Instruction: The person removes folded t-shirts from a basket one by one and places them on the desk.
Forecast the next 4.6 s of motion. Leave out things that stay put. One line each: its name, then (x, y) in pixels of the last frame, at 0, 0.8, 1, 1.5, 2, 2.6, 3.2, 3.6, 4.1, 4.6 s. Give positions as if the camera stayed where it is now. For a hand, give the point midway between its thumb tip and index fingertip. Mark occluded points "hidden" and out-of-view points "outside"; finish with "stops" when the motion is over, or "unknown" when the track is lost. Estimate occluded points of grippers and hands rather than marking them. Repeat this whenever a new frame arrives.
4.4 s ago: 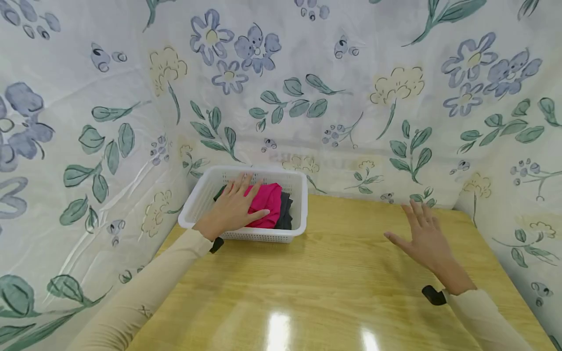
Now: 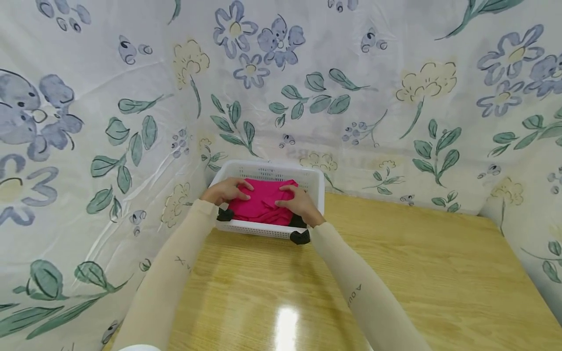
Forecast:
pink folded t-shirt: (263, 202) (263, 200) (264, 199) (271, 197) (283, 196) (298, 196) (320, 196) (334, 198) (351, 202) (364, 210)
left hand: (238, 194) (237, 191) (237, 190) (244, 189) (254, 187) (269, 185) (289, 185) (302, 188) (319, 192) (332, 199)
right hand: (263, 195) (265, 194) (266, 193) (274, 191) (285, 189) (301, 189) (323, 189) (336, 192) (352, 197) (362, 205)

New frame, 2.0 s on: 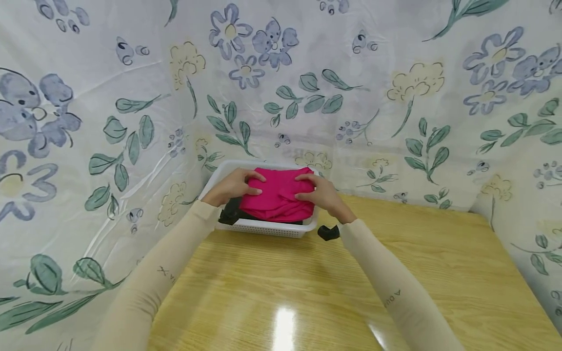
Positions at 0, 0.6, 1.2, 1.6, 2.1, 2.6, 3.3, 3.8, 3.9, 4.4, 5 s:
pink folded t-shirt: (278, 194) (294, 193) (315, 193) (329, 195) (346, 198) (359, 206) (361, 218) (361, 223) stops
left hand: (250, 186) (265, 184) (284, 183) (297, 186) (314, 190) (326, 196) (329, 208) stops
right hand: (281, 187) (296, 187) (318, 187) (331, 189) (346, 194) (356, 202) (355, 211) (355, 215) stops

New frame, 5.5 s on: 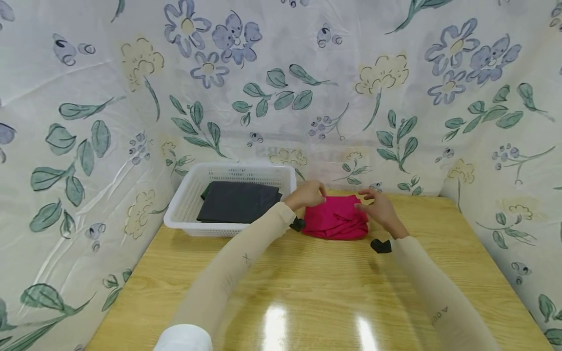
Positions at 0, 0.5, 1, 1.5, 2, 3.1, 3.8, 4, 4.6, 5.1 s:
left hand: (310, 199) (304, 188) (290, 184) (265, 182) (242, 186) (206, 187) (203, 198) stops
right hand: (341, 199) (326, 192) (310, 186) (289, 186) (264, 193) (243, 203) (244, 206) (244, 205) (241, 201) (241, 198)

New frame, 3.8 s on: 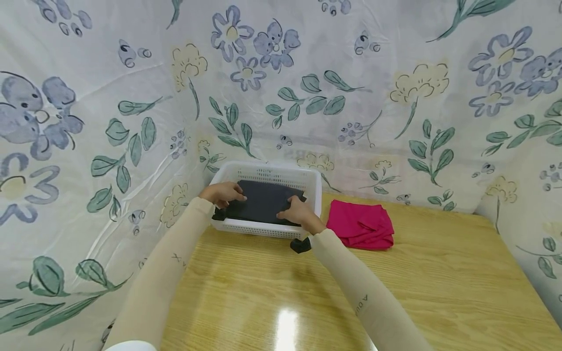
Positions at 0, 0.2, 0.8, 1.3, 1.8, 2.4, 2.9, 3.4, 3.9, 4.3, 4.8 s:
dark gray folded t-shirt: (263, 202) (264, 202) (265, 201) (265, 201) (268, 195) (283, 192) (301, 187) (328, 187) (349, 188) (368, 195) (391, 202)
left hand: (231, 195) (230, 193) (234, 195) (233, 194) (234, 188) (247, 184) (263, 181) (287, 179) (308, 180) (326, 185) (349, 192)
right hand: (268, 206) (269, 205) (267, 201) (267, 198) (272, 190) (289, 186) (306, 185) (332, 186) (355, 189) (374, 196) (397, 204)

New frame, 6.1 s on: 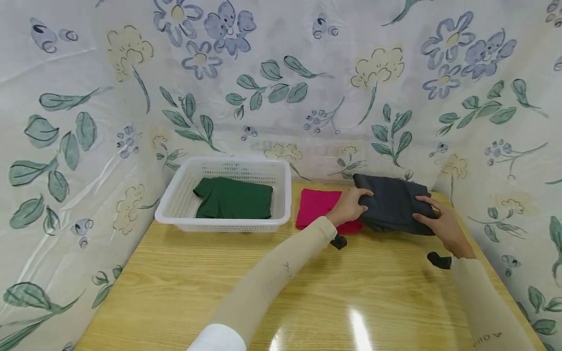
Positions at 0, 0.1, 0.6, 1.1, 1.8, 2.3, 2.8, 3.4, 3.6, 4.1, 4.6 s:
dark gray folded t-shirt: (393, 204) (394, 205) (397, 210) (396, 214) (397, 219) stops
left hand: (355, 200) (356, 201) (359, 206) (358, 210) (351, 213) (347, 203) (331, 196) (303, 189) (293, 187) (265, 185) (239, 181)
right hand: (398, 204) (400, 205) (401, 209) (399, 212) (403, 211) (393, 196) (369, 188) (336, 190) (326, 191) (301, 190) (273, 192)

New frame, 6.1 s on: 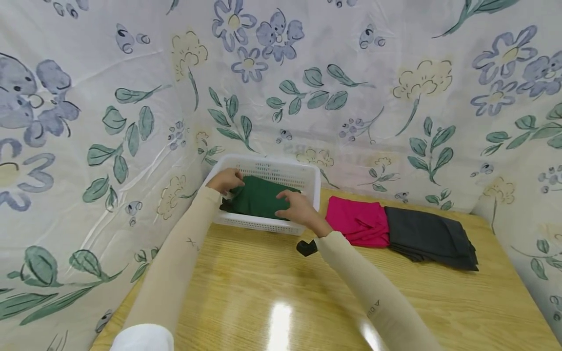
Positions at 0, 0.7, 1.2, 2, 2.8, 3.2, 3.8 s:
dark green folded t-shirt: (261, 199) (261, 199) (263, 199) (263, 199) (264, 191) (270, 189) (280, 189)
left hand: (230, 181) (235, 187) (236, 188) (239, 189) (240, 178) (243, 176) (252, 175)
right hand: (263, 204) (267, 200) (271, 198) (264, 199) (269, 189) (275, 187) (288, 186)

